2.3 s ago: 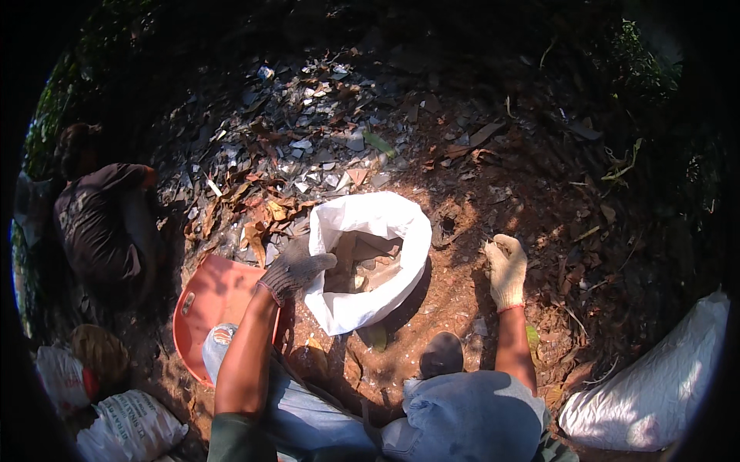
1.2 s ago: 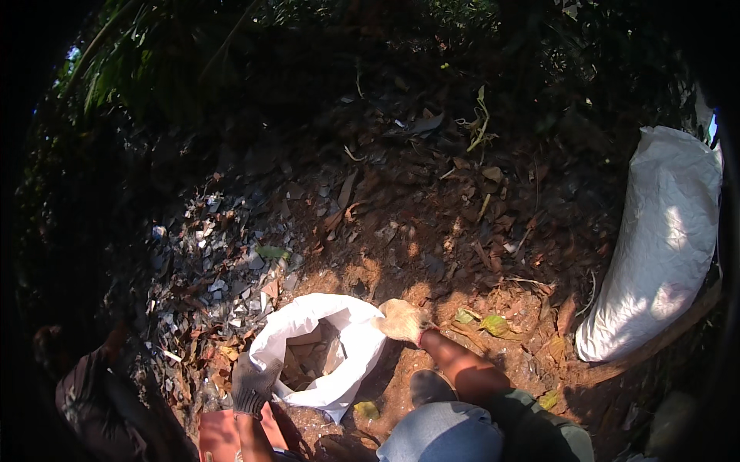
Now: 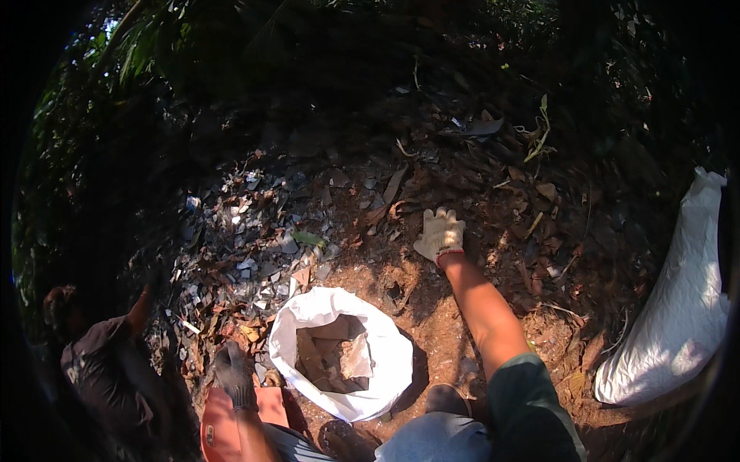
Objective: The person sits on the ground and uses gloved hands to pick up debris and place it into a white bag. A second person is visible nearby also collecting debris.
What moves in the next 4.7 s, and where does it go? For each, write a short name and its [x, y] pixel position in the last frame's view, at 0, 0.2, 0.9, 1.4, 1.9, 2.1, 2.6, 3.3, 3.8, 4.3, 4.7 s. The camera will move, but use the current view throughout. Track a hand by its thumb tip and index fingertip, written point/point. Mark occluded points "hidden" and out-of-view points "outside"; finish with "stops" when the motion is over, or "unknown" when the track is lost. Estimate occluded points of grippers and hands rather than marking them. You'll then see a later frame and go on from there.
left hand: [230, 339]/[236, 348] [239, 338]/[244, 348] [254, 334]/[256, 342] [260, 337]/[260, 343] [287, 349]/[283, 338] [298, 351]/[291, 340] [308, 348]/[299, 341] [309, 350]/[299, 342] [312, 351]/[300, 343] stops
right hand: [423, 241]/[434, 216] [418, 232]/[414, 222] [425, 233]/[414, 221] [473, 204]/[479, 196] [399, 274]/[404, 267] [424, 224]/[433, 202] [432, 214]/[425, 204] [410, 224]/[411, 211] [457, 250]/[449, 238] [407, 296]/[402, 290] [421, 211]/[425, 194]

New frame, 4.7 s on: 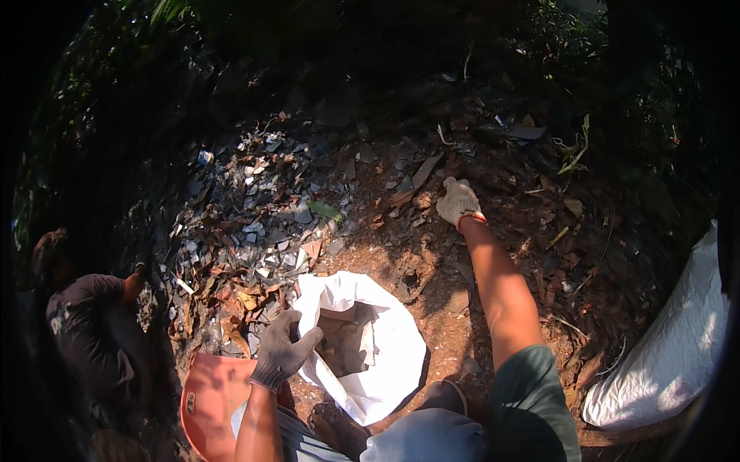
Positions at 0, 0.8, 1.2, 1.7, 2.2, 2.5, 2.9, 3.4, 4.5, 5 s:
left hand: [316, 334]/[299, 323] [317, 333]/[300, 322] [316, 337]/[298, 324] [319, 340]/[300, 326] [327, 336]/[307, 323] [321, 342]/[303, 325] [331, 337]/[312, 324] stops
right hand: [440, 202]/[446, 186] [456, 263]/[446, 245] [422, 271]/[418, 264] [416, 238]/[424, 223] [446, 256]/[449, 245] [441, 290]/[442, 280] [440, 298]/[445, 286] [469, 305]/[467, 298] [444, 293]/[444, 277] [473, 299]/[479, 278]

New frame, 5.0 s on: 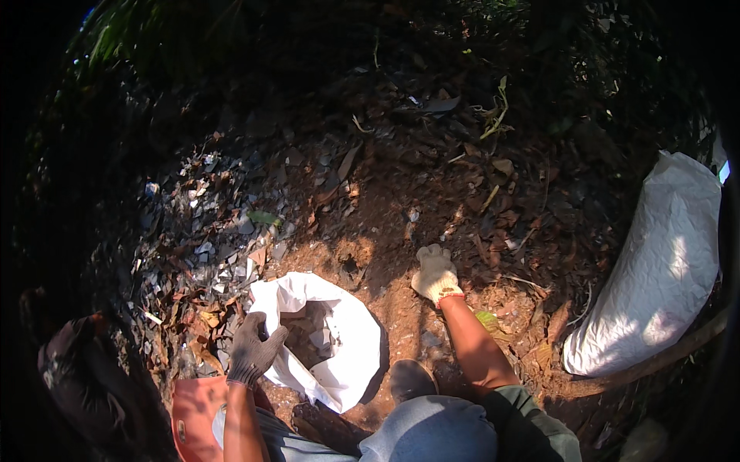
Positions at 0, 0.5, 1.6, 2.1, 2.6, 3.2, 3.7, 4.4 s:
right hand: [423, 274]/[425, 253] [406, 282]/[410, 270] [426, 227]/[430, 210] [412, 213]/[407, 194] [411, 249]/[409, 246] [347, 302]/[340, 285] [413, 261]/[406, 246] [409, 239]/[403, 225]

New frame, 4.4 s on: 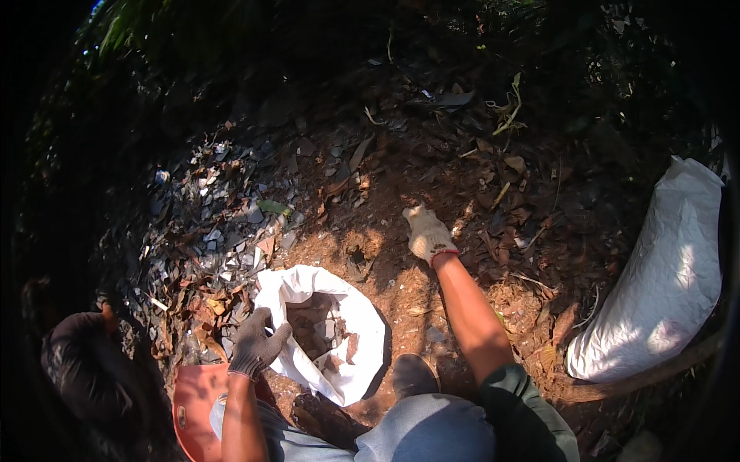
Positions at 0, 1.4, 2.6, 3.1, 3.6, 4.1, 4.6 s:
flat tan tile fragment: hidden [394, 286] [347, 341] stops
left hand: [286, 328]/[271, 323] [282, 334]/[262, 304] [262, 338]/[255, 308] [269, 340]/[259, 309] [274, 338]/[260, 306] [275, 338]/[262, 307] [243, 339]/[245, 311]
right hand: [414, 233]/[409, 220] [403, 297]/[402, 286] [430, 256]/[444, 242] [454, 263]/[452, 240] [405, 289]/[411, 273] [438, 265]/[435, 264] [362, 356]/[359, 339]

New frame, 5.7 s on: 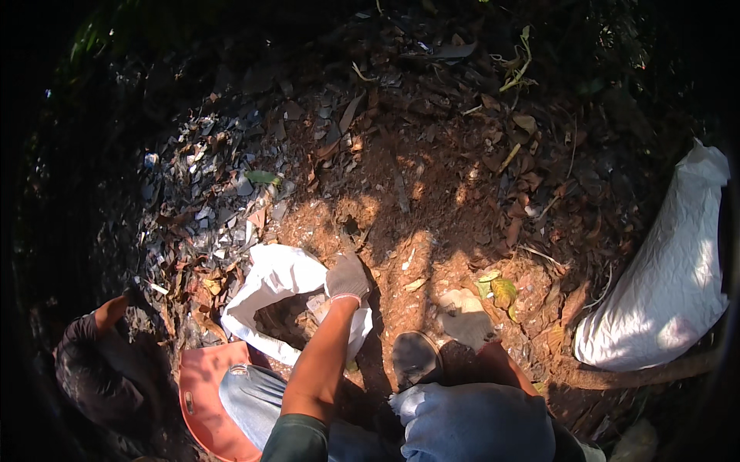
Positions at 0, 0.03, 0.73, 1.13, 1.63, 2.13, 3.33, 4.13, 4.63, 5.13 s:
small white sack with rolled rim: [294, 306] [294, 306] [294, 306] [294, 306] [294, 306] [294, 306] [294, 306] [292, 321] [267, 299] [269, 312]
left hand: [355, 268]/[349, 266] [355, 268]/[349, 266] [368, 322]/[364, 318] [381, 321]/[378, 310] [392, 298]/[392, 295] [417, 312]/[406, 304] [340, 337]/[328, 325] [295, 365]/[261, 358] [235, 324]/[249, 336] [275, 362]/[274, 371]
right hand: [443, 328]/[443, 312] [443, 330]/[444, 314] [450, 307]/[454, 296] [434, 312]/[444, 281] [444, 324]/[445, 301] [441, 317]/[441, 303] [332, 266]/[335, 261] [320, 303]/[320, 264] [320, 258]/[321, 270] [288, 280]/[281, 245]

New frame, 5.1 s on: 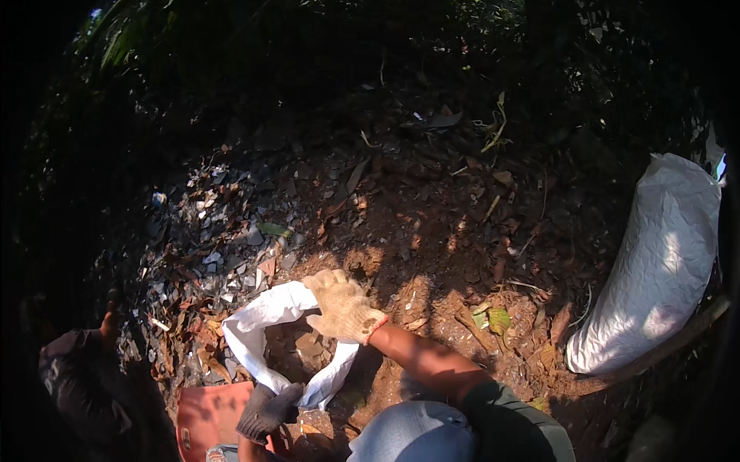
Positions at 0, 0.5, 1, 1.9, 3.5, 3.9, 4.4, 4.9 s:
small white sack with rolled rim: [295, 343] [305, 328] stops
large triangular grey shard: [444, 120] [444, 120] [444, 120] [444, 120] [454, 127] [458, 133] [480, 136] [449, 147]
left hand: [300, 388]/[296, 397] [304, 398]/[297, 408] [279, 322]/[248, 310] [261, 314]/[235, 306] [253, 447]/[221, 435] [252, 455]/[218, 443] [253, 454]/[218, 439] [250, 451]/[215, 436]
right hand: [314, 316]/[311, 284] [315, 233]/[322, 223] [329, 404]/[314, 384] [492, 178]/[493, 167] [445, 157]/[448, 131] [454, 158]/[452, 135] [477, 161]/[482, 134] [478, 176]/[484, 146]

